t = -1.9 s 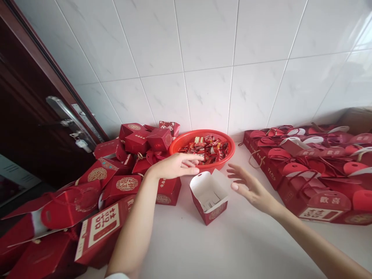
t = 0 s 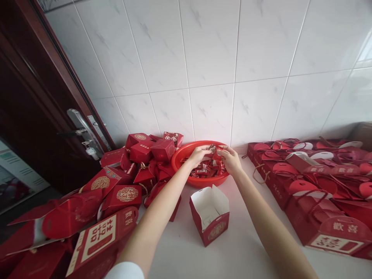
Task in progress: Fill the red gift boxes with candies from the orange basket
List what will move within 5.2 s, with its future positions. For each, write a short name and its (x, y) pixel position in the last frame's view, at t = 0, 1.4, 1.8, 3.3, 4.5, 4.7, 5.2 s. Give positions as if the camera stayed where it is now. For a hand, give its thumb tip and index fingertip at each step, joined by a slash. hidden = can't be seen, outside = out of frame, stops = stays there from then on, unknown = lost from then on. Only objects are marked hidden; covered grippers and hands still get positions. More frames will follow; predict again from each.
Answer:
small red gift box with gold emblem: (210, 216) (210, 216) (210, 216) (210, 216) (210, 228) (209, 225) (206, 208)
handful of wrapped candies: (217, 153) (220, 155) (224, 155) (224, 156) (216, 159) (220, 155) (205, 163)
left hand: (213, 152)/(216, 149) (191, 161)/(195, 160) (196, 170)/(205, 165) (205, 169)/(211, 168) (199, 205)/(199, 208) (195, 192)/(205, 198) (202, 195)/(204, 186)
right hand: (218, 150)/(219, 149) (216, 152)/(221, 150) (222, 149)/(222, 147) (226, 148)/(228, 147) (217, 151)/(211, 149) (222, 148)/(214, 146) (206, 163)/(200, 163)

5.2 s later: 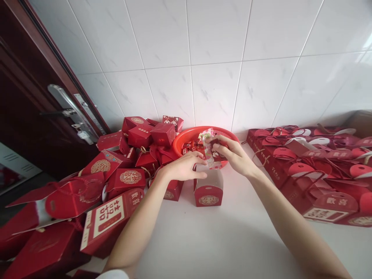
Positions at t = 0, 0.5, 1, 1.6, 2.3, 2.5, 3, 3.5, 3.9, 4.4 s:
small red gift box with gold emblem: (208, 188) (205, 187) (206, 186) (208, 187) (225, 186) stops
handful of wrapped candies: (210, 146) (212, 159) (207, 185) (207, 185) hidden hidden hidden hidden hidden hidden
left hand: (207, 176)/(208, 169) (196, 182)/(201, 166) (195, 182)/(202, 166) (195, 183)/(205, 166) (222, 176)/(232, 167) (222, 181)/(229, 164) (230, 172)/(225, 179) (227, 181)/(225, 174) (227, 184)/(229, 180) (230, 184)/(229, 178)
right hand: (214, 145)/(206, 145) (206, 156)/(201, 159) (213, 156)/(215, 153) (214, 168)/(213, 165) (233, 189)/(230, 178) (234, 186)/(232, 180) (239, 180)/(239, 176) (225, 191)/(230, 175) (224, 193)/(226, 176) (225, 191)/(226, 175)

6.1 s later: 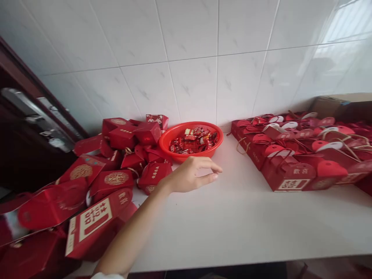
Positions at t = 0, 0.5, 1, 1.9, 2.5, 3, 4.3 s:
red gift box with rounded slotted flaps: (148, 133) (148, 133) (145, 135) (224, 165) (210, 178) (207, 178) (210, 184)
left hand: (214, 175)/(219, 175) (167, 150)/(170, 145) (156, 134)/(135, 120) (207, 147)/(217, 173) (197, 158)/(195, 169) (209, 167)/(214, 160) (192, 189)/(204, 170)

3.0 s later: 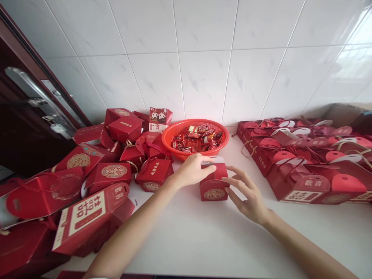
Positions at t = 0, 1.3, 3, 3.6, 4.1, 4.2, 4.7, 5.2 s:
red gift box with rounded slotted flaps: (213, 181) (214, 186) (206, 179) stops
handful of red and yellow wrapped candies: hidden hidden hidden (200, 135) (209, 131) (208, 131) (206, 134) (210, 132)
left hand: (216, 168)/(222, 162) (196, 190)/(209, 170) (194, 156)/(194, 147) (199, 127)/(196, 131) (203, 125)/(203, 126) (203, 127)/(202, 126) (199, 122)/(201, 130) (200, 134)/(204, 132)
right hand: (229, 187)/(221, 181) (226, 194)/(225, 168) (206, 138)/(204, 141) (207, 137)/(205, 140) (206, 134)/(209, 131) (207, 134)/(209, 131) (213, 139)/(209, 134) (208, 127)/(210, 129)

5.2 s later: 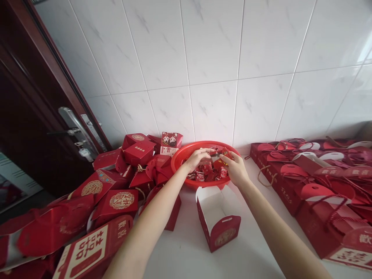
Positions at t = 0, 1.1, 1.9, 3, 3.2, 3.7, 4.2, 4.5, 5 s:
left hand: (211, 158)/(215, 156) (208, 156)/(212, 162) (215, 150)/(217, 150) (208, 184)/(208, 182) (211, 181)/(212, 178) (210, 159)/(211, 160) (211, 154)/(212, 154) (214, 154)/(213, 154) (216, 153)/(214, 153)
right hand: (219, 153)/(221, 154) (227, 151)/(228, 149) (220, 154)/(221, 152) (225, 152)/(228, 151) stops

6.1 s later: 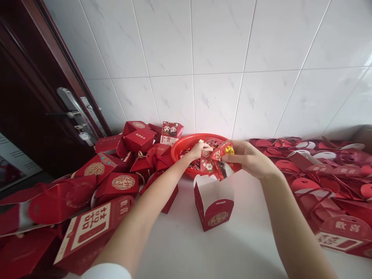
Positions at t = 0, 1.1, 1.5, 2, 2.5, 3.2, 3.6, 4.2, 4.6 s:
red gift box with rounded slotted flaps: (214, 202) (214, 205) (214, 207) (219, 211) (220, 207) (223, 211) stops
handful of red and yellow wrapped candies: (217, 160) (209, 200) (209, 200) (209, 200) hidden hidden hidden hidden hidden
left hand: (214, 148)/(209, 153) (196, 194)/(200, 191) (197, 193)/(201, 190) (211, 188)/(214, 186) (211, 200)/(210, 179) (216, 198)/(218, 193) (220, 206)/(219, 195) stops
right hand: (221, 158)/(219, 154) (209, 177)/(205, 181) (219, 188)/(214, 184) (224, 233)/(224, 187) (229, 229)/(225, 204) (231, 211)/(232, 198) (237, 202)/(234, 192) (225, 217)/(228, 186) (226, 215)/(228, 187)

